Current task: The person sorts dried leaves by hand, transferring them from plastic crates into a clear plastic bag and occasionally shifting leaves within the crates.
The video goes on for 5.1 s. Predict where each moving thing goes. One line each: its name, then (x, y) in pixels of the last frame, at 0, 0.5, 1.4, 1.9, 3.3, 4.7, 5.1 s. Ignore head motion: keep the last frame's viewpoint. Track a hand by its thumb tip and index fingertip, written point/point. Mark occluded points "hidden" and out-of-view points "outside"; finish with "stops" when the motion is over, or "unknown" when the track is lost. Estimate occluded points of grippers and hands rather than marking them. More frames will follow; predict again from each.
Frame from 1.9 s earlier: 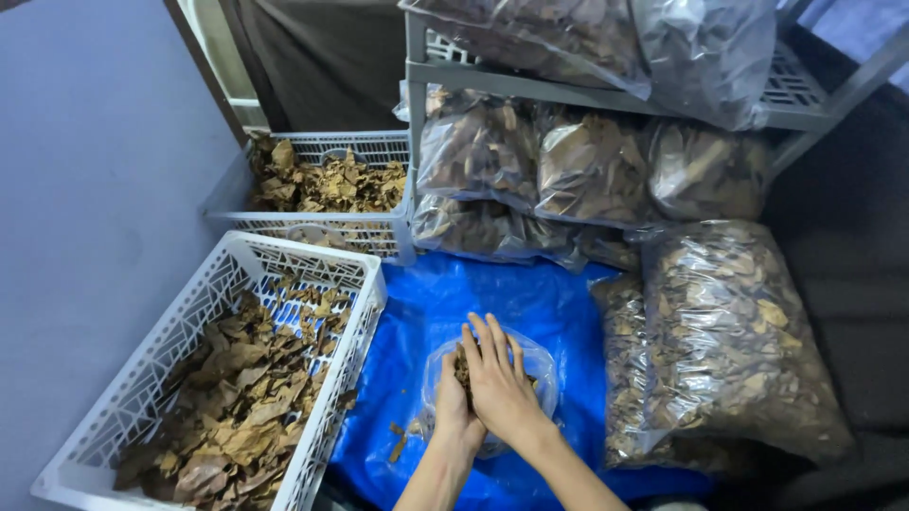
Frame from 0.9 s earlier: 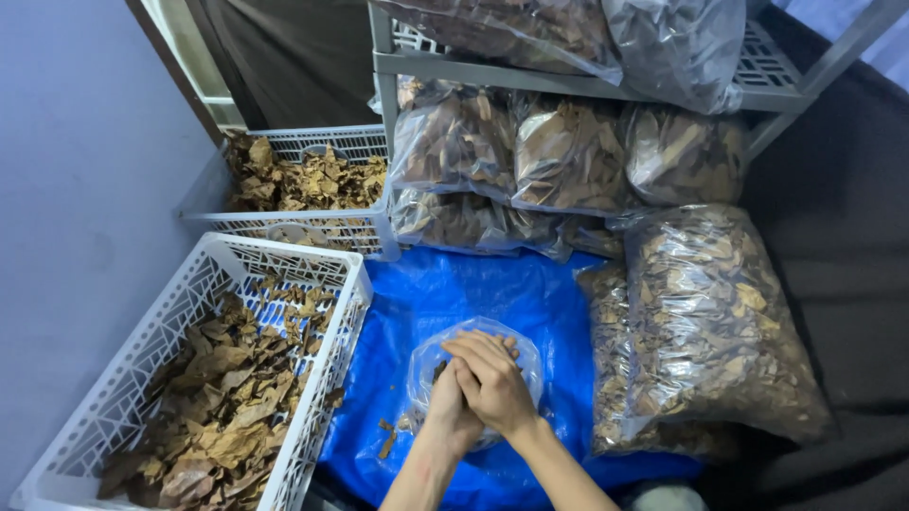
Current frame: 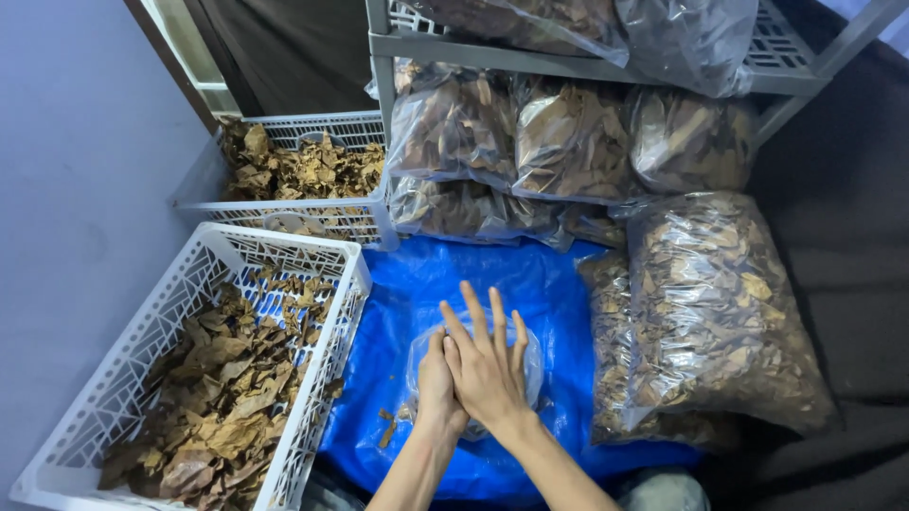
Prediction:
open clear plastic bag of leaves: (476, 372) (477, 374) (485, 386) (489, 392) (480, 380) stops
handful of dried leaves: hidden hidden hidden hidden hidden (276, 335) (279, 302)
left hand: (443, 328)/(466, 331) (500, 333)/(502, 343) (514, 407)/(535, 387) (458, 396)/(517, 382) (287, 391)/(282, 374) (239, 430)/(206, 398) (195, 383)/(194, 364)
right hand: (447, 339)/(444, 305) (518, 358)/(534, 328) (547, 368)/(539, 350) (552, 364)/(550, 340) (445, 375)/(422, 380) (268, 329)/(255, 326) (289, 287)/(265, 295)

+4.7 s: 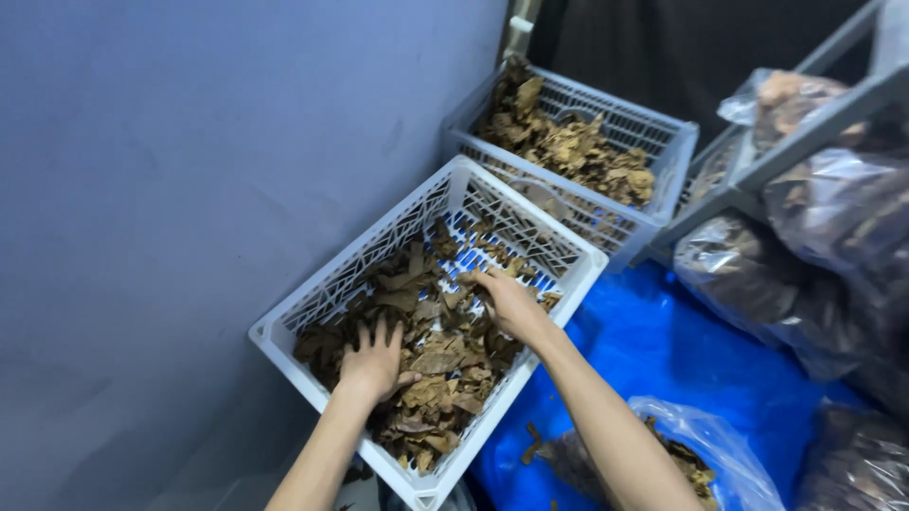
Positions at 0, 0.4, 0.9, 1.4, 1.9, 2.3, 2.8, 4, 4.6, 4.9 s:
open clear plastic bag of leaves: (689, 461) (689, 461) (689, 461) (689, 461) (689, 461) (689, 461) (694, 499) outside (688, 507) (678, 504)
handful of dried leaves: (486, 305) (562, 301) (672, 426) (742, 480) (747, 500) (703, 473) hidden hidden hidden hidden
left hand: (419, 377)/(398, 327) (445, 333)/(443, 310) (623, 365)/(665, 370) (717, 427)/(726, 422) (723, 444)/(752, 452) (711, 419)/(704, 455) (662, 485)/(642, 440) (669, 467)/(631, 415) (652, 459)/(651, 430) (657, 466)/(649, 427)
right hand: (482, 296)/(470, 285) (579, 291)/(555, 288) (689, 457)/(655, 421) (775, 481)/(769, 427) (768, 481)/(756, 431) (779, 479)/(759, 448) outside/(775, 491) outside/(778, 496) outside/(592, 469) (619, 509)/(600, 485)

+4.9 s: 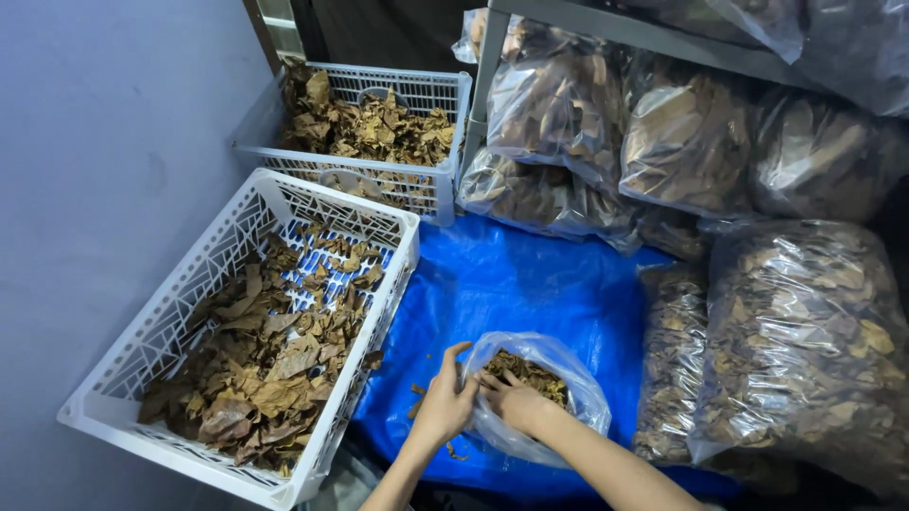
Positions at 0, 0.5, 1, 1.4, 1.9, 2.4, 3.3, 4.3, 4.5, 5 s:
handful of dried leaves: hidden hidden hidden hidden (303, 311) (317, 280) (498, 371) (525, 375) (523, 380) (527, 385)
left hand: (479, 372)/(474, 343) (298, 362)/(299, 346) (302, 412)/(277, 353) (298, 410)/(274, 353) (296, 406)/(262, 346) (288, 410)/(257, 347) (463, 335)/(486, 321) (524, 360)/(535, 363) (518, 359)/(531, 357) (477, 353)/(530, 348)
right hand: (498, 422)/(483, 409) (522, 378)/(493, 390) (315, 351)/(310, 327) (340, 362)/(312, 333) (321, 318)/(298, 301) (332, 298)/(308, 287) (525, 380)/(494, 350) (553, 374)/(527, 351) (531, 379)/(513, 358) (512, 373)/(508, 375)

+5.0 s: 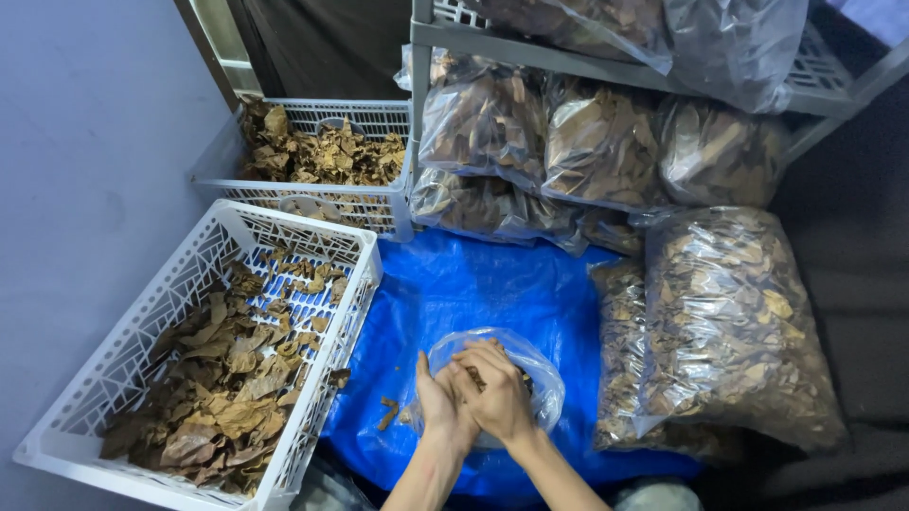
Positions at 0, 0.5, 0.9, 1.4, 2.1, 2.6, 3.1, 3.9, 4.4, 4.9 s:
open clear plastic bag of leaves: (494, 387) (494, 387) (494, 387) (494, 387) (483, 392) (491, 405) (499, 408) (507, 418) (504, 394) (503, 400)
left hand: (427, 355)/(477, 346) (457, 343)/(488, 337) (461, 346)/(480, 345) (481, 336)/(499, 343) (524, 419)/(531, 403) (520, 421)/(536, 404) (503, 421)/(535, 404) (489, 413)/(532, 393) (441, 395)/(442, 378) (442, 383)/(446, 365)
right hand: (453, 366)/(453, 370) (464, 352)/(464, 378) (453, 366)/(447, 354) (495, 350)/(477, 326) (542, 375)/(534, 371) (550, 376)/(541, 383) (567, 383)/(554, 379) (562, 389)/(559, 386) (473, 417)/(453, 396) (469, 429)/(450, 409)

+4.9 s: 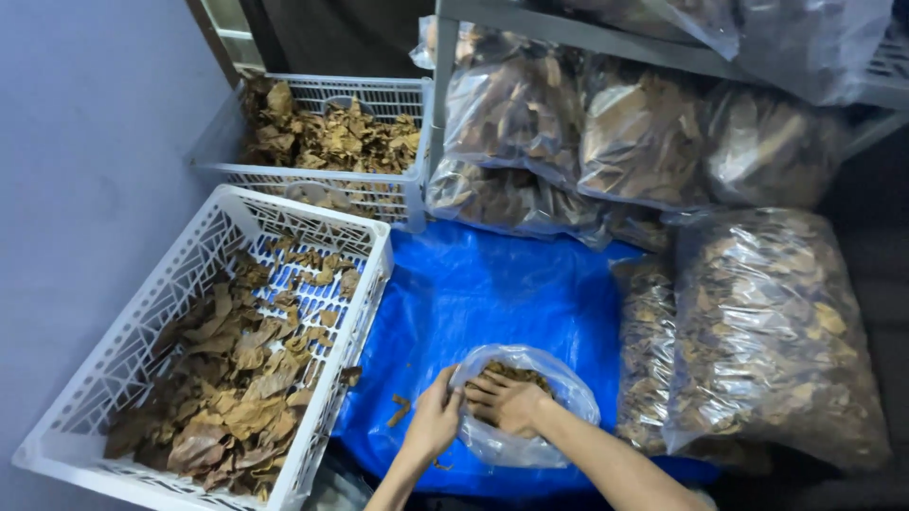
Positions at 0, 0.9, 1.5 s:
open clear plastic bag of leaves: (525, 405) (480, 384) (480, 384)
left hand: (462, 386)/(464, 365) (235, 426)/(205, 383) (226, 434)/(196, 382)
right hand: (485, 428)/(465, 406) (321, 384)/(317, 363) (249, 393)/(212, 371)

